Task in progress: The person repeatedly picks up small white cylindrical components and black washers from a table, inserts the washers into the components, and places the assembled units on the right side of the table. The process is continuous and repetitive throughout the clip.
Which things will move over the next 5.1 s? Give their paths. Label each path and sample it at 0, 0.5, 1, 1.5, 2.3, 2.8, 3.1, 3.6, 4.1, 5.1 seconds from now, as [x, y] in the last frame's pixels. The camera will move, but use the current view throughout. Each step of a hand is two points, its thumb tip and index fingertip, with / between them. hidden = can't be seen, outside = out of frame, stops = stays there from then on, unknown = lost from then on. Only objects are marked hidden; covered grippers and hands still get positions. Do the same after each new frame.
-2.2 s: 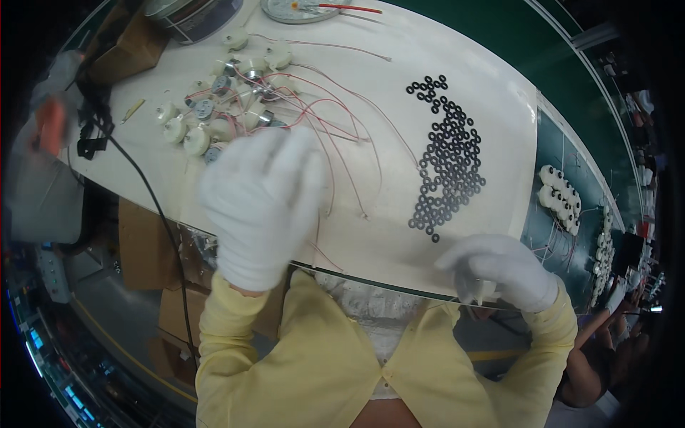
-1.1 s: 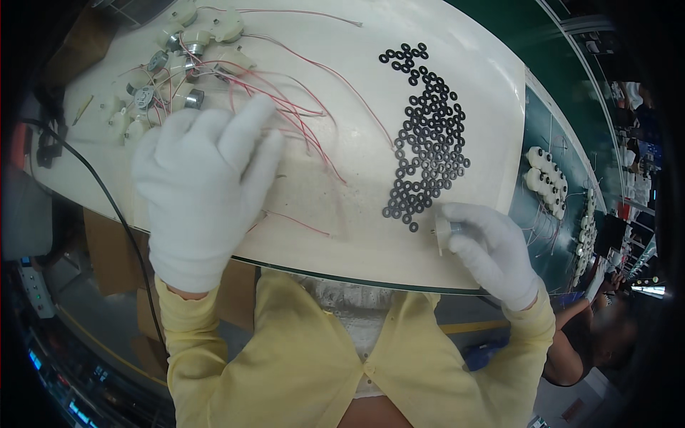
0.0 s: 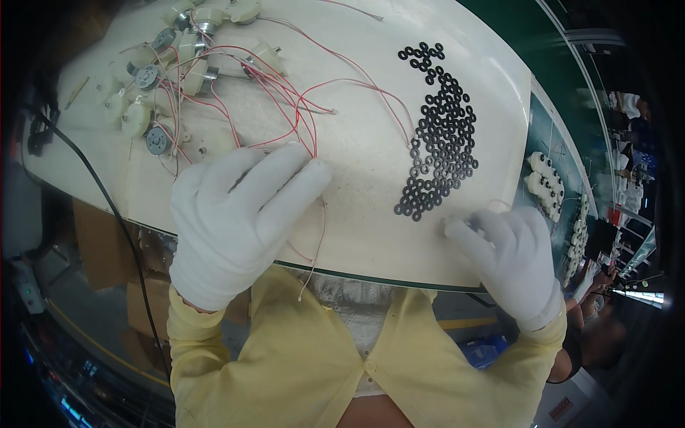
white geared motor with wires: [454, 227] [464, 235] [490, 237] [528, 253] [557, 208] stops
white geared motor with wires: hidden hidden hidden hidden hidden [236, 224] [375, 336] [418, 306] [461, 245] [490, 225]
white geared motor with wires: [264, 61] [264, 61] [264, 61] [264, 61] [264, 61] [264, 61] [264, 61] [271, 105] [279, 146] [258, 147]
left hand: [277, 194]/[311, 170] [277, 197]/[310, 169] [280, 187]/[309, 168] [263, 189]/[295, 163] [245, 194]/[279, 162] [264, 231]/[226, 182] [386, 357]/[432, 373] [329, 81]/[326, 34] [284, 135]/[297, 81] [250, 143]/[265, 86]
right hand: [479, 247]/[457, 224] [481, 250]/[469, 227] [502, 235]/[508, 214] [509, 260]/[531, 231] [554, 218]/[563, 195] [565, 211]/[569, 200] [589, 213]/[554, 175] [399, 284]/[373, 297] [476, 261]/[465, 251] [487, 236]/[492, 210]

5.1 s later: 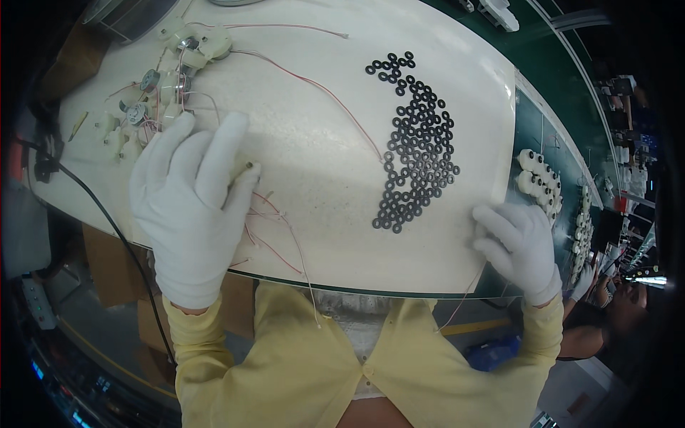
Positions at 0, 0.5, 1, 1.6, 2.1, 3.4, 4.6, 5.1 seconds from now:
white geared motor with wires: [482, 229] [443, 228] [432, 223] [441, 236] [468, 230] [514, 221] hidden [528, 204]
white geared motor with wires: [242, 173] [289, 214] [300, 229] [296, 228] [297, 226] [277, 225] [363, 240] [471, 271]
black washer: hidden hidden hidden hidden [461, 233] [517, 218] hidden hidden
left hand: [236, 169]/[240, 118] [299, 219]/[308, 179] [306, 225]/[308, 182] [303, 223]/[304, 178] [299, 226]/[301, 181] [289, 221]/[289, 181] [328, 204]/[321, 124] [229, 32]/[219, 25]
right hand: [479, 241]/[482, 214] [439, 242]/[444, 210] [424, 237]/[435, 206] [434, 247]/[448, 223] [478, 215]/[479, 198] [498, 234]/[517, 199] [335, 232]/[283, 168] [467, 268]/[443, 245]

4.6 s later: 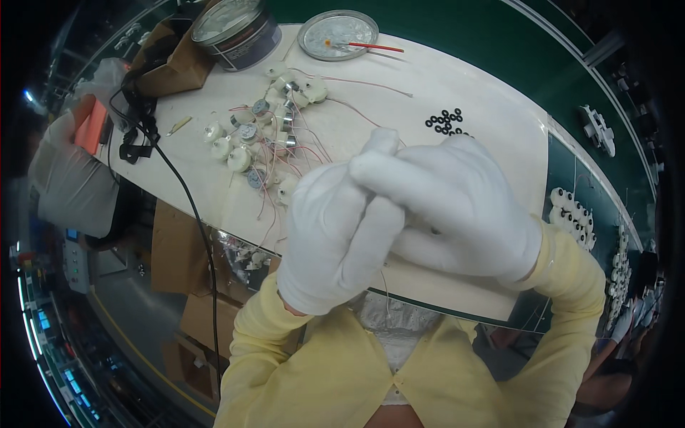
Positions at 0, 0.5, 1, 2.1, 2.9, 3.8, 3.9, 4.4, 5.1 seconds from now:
white geared motor with wires: [412, 223] [499, 291] [537, 350] [467, 223] [453, 221] [470, 248] [488, 240] [498, 239] [568, 256]
white geared motor with wires: [314, 91] hidden hidden [361, 246] [359, 244] [350, 237] [348, 234] [349, 233] [341, 227]
black washer: hidden hidden hidden hidden hidden hidden [484, 255] [487, 251] [562, 261]
left hand: [391, 202]/[391, 148] [320, 83]/[312, 75] [340, 104]/[340, 96] [359, 235]/[367, 210] [359, 236]/[368, 209] [357, 227]/[364, 203] [356, 227]/[362, 204] [356, 226]/[365, 204] [344, 224]/[353, 202]
right hand: [394, 233]/[367, 172] [501, 294]/[480, 269] [527, 367]/[502, 341] [486, 256]/[491, 225] [469, 253]/[479, 225] [469, 267]/[481, 258] [488, 249]/[493, 244] [493, 263]/[512, 228] [570, 265]/[574, 254]

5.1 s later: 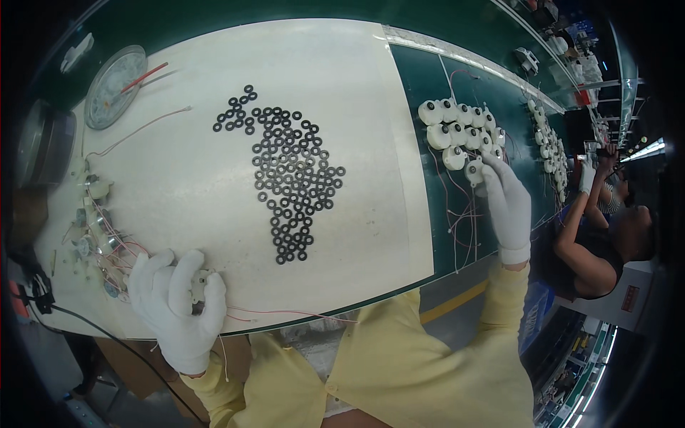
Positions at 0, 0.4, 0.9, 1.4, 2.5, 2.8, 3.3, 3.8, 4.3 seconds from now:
white geared motor with wires: [475, 171] [469, 155] stops
white geared motor with wires: [201, 286] [197, 283] [380, 267] [392, 291] [351, 225] [341, 228] [363, 253] [409, 206] [440, 204]
white geared motor with wires: hidden hidden [58, 206] [73, 168] [120, 296] [160, 319] [220, 343] [224, 338] [213, 337]
black washer: [472, 169] [471, 148] stops
black washer: hidden hidden hidden hidden hidden hidden hidden [413, 197] [441, 198]
left hand: [205, 277]/[195, 257] [202, 278]/[188, 255] [341, 336]/[344, 332] [75, 164]/[66, 150] [138, 294]/[133, 271] [115, 402]/[142, 394] [231, 319]/[229, 316] [240, 316]/[232, 312] [224, 316]/[224, 312]
right hand: [483, 171]/[484, 155] [483, 169]/[481, 149] [497, 205]/[362, 206] [361, 267]/[346, 285] [358, 239]/[340, 200] [346, 244]/[332, 209] [366, 263]/[359, 235] [421, 199]/[411, 176] [422, 222]/[431, 184]

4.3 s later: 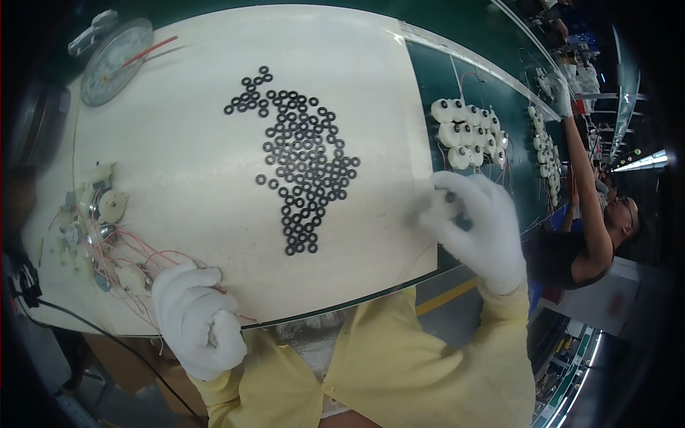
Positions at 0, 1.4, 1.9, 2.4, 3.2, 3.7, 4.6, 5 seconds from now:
white geared motor with wires: [447, 202] hidden hidden hidden hidden hidden [488, 163] [488, 163]
white geared motor with wires: [214, 334] [357, 336] [429, 307] [388, 252] [330, 261] [353, 266] [476, 221] [494, 175]
white geared motor with wires: hidden hidden hidden [211, 263] hidden hidden [213, 279] [206, 280]
black washer: [449, 197] hidden hidden hidden hidden hidden [490, 159] [490, 159]
left hand: [225, 311]/[226, 306] [209, 231]/[176, 200] [175, 198]/[168, 185] [214, 257]/[191, 232] [241, 274]/[221, 249] [240, 276]/[220, 250] [221, 273]/[199, 244] [215, 277]/[198, 251]
right hand: [429, 219]/[440, 183] [384, 215]/[313, 298] [432, 273]/[396, 264] [394, 225]/[382, 218] [349, 269]/[338, 235] [369, 273]/[362, 247] [445, 229]/[466, 197] [486, 192]/[501, 168]

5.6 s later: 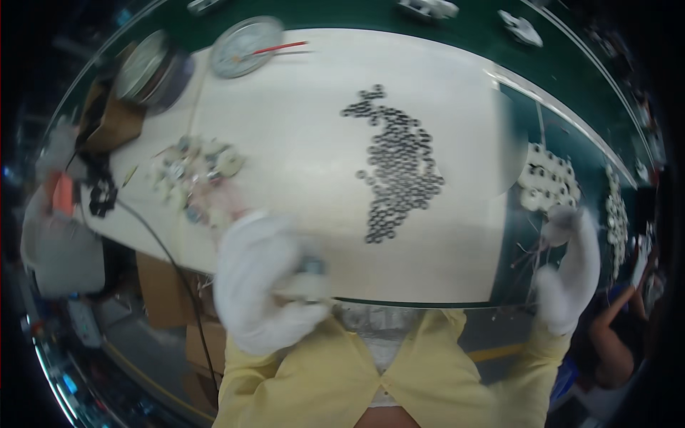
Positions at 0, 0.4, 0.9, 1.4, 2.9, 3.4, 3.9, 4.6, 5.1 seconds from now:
white geared motor with wires: [307, 280] [384, 279] [472, 270] [446, 244] [451, 252] [463, 250] [582, 237] [571, 212] [579, 214]
white geared motor with wires: [228, 163] [228, 163] [225, 162] hidden [317, 243] [297, 241] [285, 239] [283, 240] [316, 280]
black washer: hidden hidden hidden hidden [441, 253] [468, 243] [586, 235] [572, 207] hidden
left hand: [337, 295]/[304, 239] [393, 309]/[351, 217] [227, 158]/[220, 142] [250, 169]/[240, 151] [318, 242]/[313, 209] [305, 239]/[302, 209] [291, 235]/[289, 209] [287, 238]/[286, 214] [331, 286]/[295, 216]
right hand: [547, 260]/[560, 219] [371, 293]/[345, 241] [456, 296]/[447, 235] [442, 252]/[430, 222] [460, 242]/[453, 220] [453, 265]/[470, 230] [571, 249]/[582, 219] [572, 225]/[577, 212] [588, 246]/[607, 199]

